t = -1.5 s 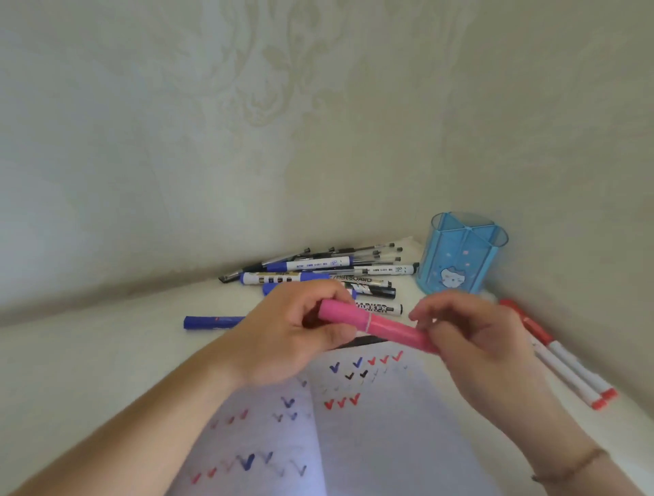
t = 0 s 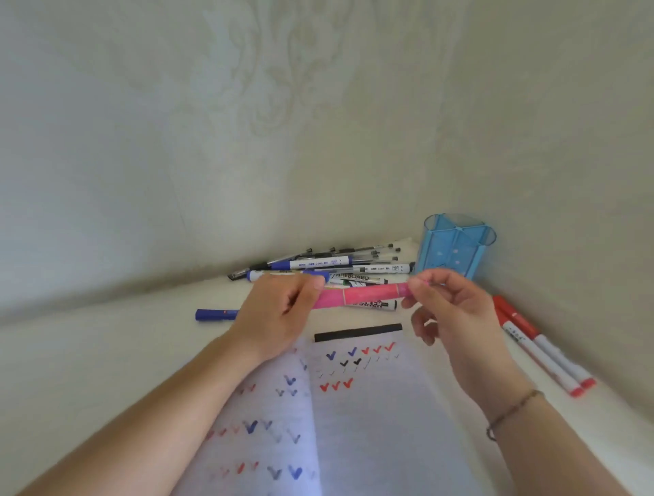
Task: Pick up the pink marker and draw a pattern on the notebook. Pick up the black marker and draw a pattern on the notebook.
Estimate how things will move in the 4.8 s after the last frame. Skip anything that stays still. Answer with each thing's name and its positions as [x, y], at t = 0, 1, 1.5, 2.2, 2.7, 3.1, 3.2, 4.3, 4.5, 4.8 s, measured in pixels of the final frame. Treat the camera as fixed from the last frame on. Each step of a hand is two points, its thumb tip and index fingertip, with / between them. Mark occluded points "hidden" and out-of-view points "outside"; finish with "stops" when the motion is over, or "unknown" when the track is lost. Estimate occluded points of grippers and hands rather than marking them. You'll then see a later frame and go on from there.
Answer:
pink marker: [358, 295] hidden outside stops
black-capped marker with patterned white barrel: [363, 305] [363, 305] [363, 305] [363, 305] [363, 305] [363, 305] [363, 305] [378, 340] [388, 356] [422, 329]
left hand: [319, 273]/[300, 311] outside unknown
right hand: [412, 280]/[411, 285] outside outside [360, 314]/[357, 330] [265, 471]/[237, 415] unknown

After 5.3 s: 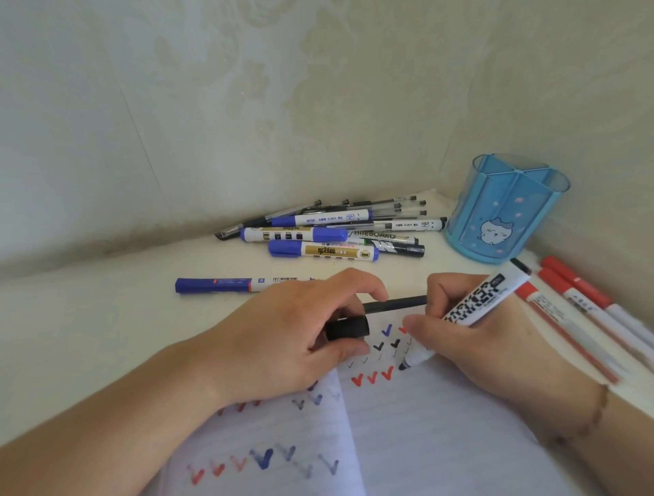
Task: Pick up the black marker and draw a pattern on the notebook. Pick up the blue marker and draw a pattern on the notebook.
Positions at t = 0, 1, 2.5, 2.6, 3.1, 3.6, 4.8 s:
black-capped marker with patterned white barrel: [467, 312] [466, 298] [488, 227] [484, 223] hidden hidden hidden
white marker with blue grip and cap: [245, 285] [245, 285] [245, 285] [245, 285] hidden hidden [313, 250]
left hand: [376, 349]/[393, 296] [380, 328]/[376, 300] [365, 317]/[368, 262] [321, 313]/[323, 283] unknown
right hand: [401, 318]/[447, 334] [459, 297]/[429, 299] [555, 195]/[552, 205] [551, 180]/[552, 194] unknown

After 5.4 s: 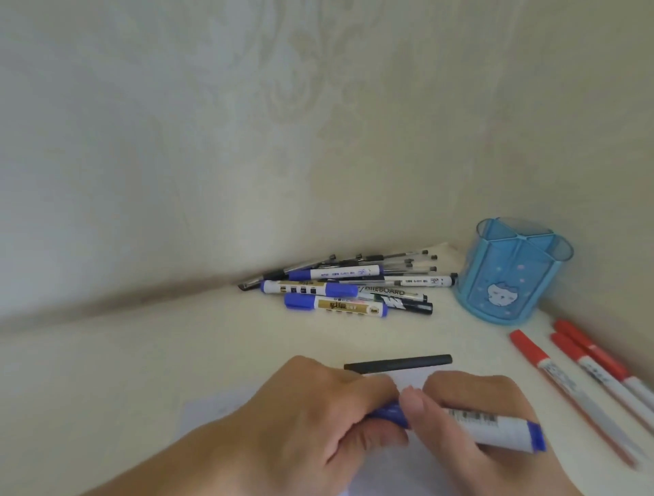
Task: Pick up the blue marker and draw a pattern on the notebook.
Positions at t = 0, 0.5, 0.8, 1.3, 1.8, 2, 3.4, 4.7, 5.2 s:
white marker with blue grip and cap: [450, 423] [510, 407] [495, 380] [487, 384] [494, 378] [512, 367] [431, 397] hidden hidden
left hand: [412, 417]/[402, 419] [373, 402]/[393, 384] [340, 361]/[383, 345] [355, 378]/[389, 341] [365, 389]/[386, 337] [359, 377]/[392, 310] [352, 322]/[383, 287] unknown

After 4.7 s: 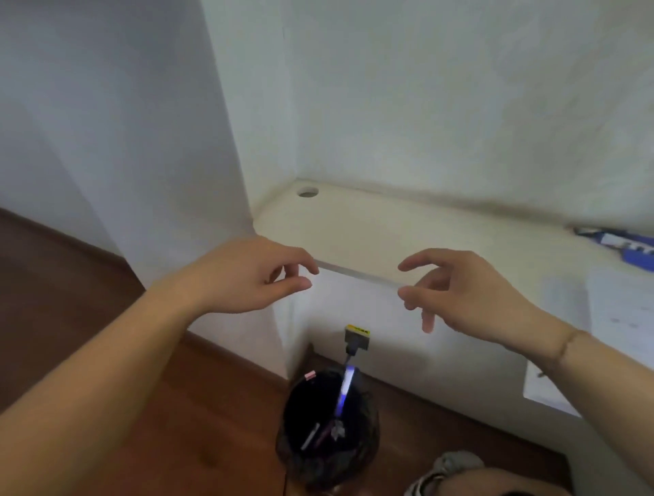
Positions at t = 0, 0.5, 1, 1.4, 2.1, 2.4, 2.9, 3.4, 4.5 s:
open notebook with check marks: [608, 337] [608, 337] outside outside stops
left hand: [314, 279]/[320, 270] [538, 252]/[542, 249] outside outside outside outside outside outside outside
right hand: [396, 289]/[392, 274] outside outside outside outside outside outside outside outside

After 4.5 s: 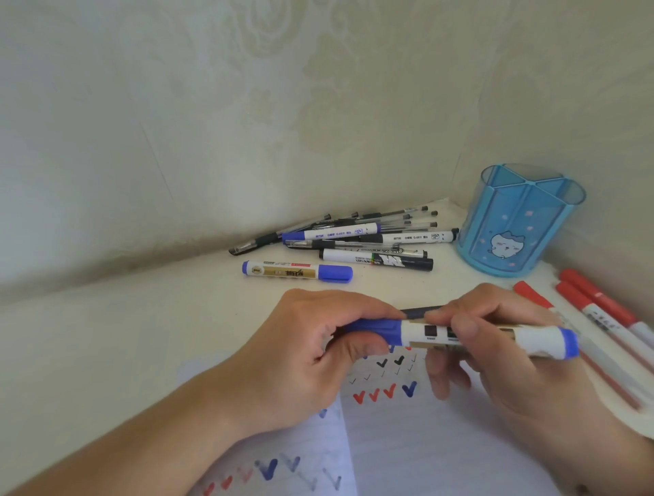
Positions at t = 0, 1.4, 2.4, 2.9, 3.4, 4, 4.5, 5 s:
blue-capped marker with gold label: [460, 336] [554, 334] [508, 287] stops
blue-capped marker with gold label: [297, 271] [300, 273] [465, 394] [452, 407] [548, 366] [499, 334] [495, 339] [522, 316]
left hand: [388, 326]/[408, 309] [281, 272]/[281, 253] [407, 346]/[411, 325] [417, 389]/[421, 378] [418, 422]/[418, 349] [383, 351]/[395, 325] [381, 350]/[394, 323] [383, 352]/[381, 321]
right hand: [461, 314]/[439, 331] [501, 306]/[548, 307] [389, 441]/[424, 412] unknown

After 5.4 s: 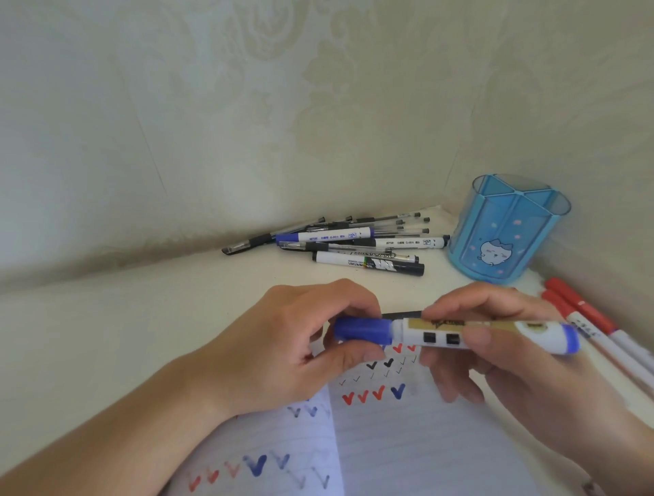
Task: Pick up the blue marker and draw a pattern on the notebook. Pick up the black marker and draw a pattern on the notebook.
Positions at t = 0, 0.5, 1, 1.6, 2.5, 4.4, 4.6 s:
blue-capped marker with gold label: [455, 334] [447, 357] [473, 294] outside hidden hidden hidden
left hand: [384, 344]/[380, 314] [383, 361]/[373, 342] [361, 319]/[364, 276] outside outside unknown
right hand: [473, 331]/[428, 319] [435, 346]/[412, 338] [483, 313]/[470, 283] outside unknown

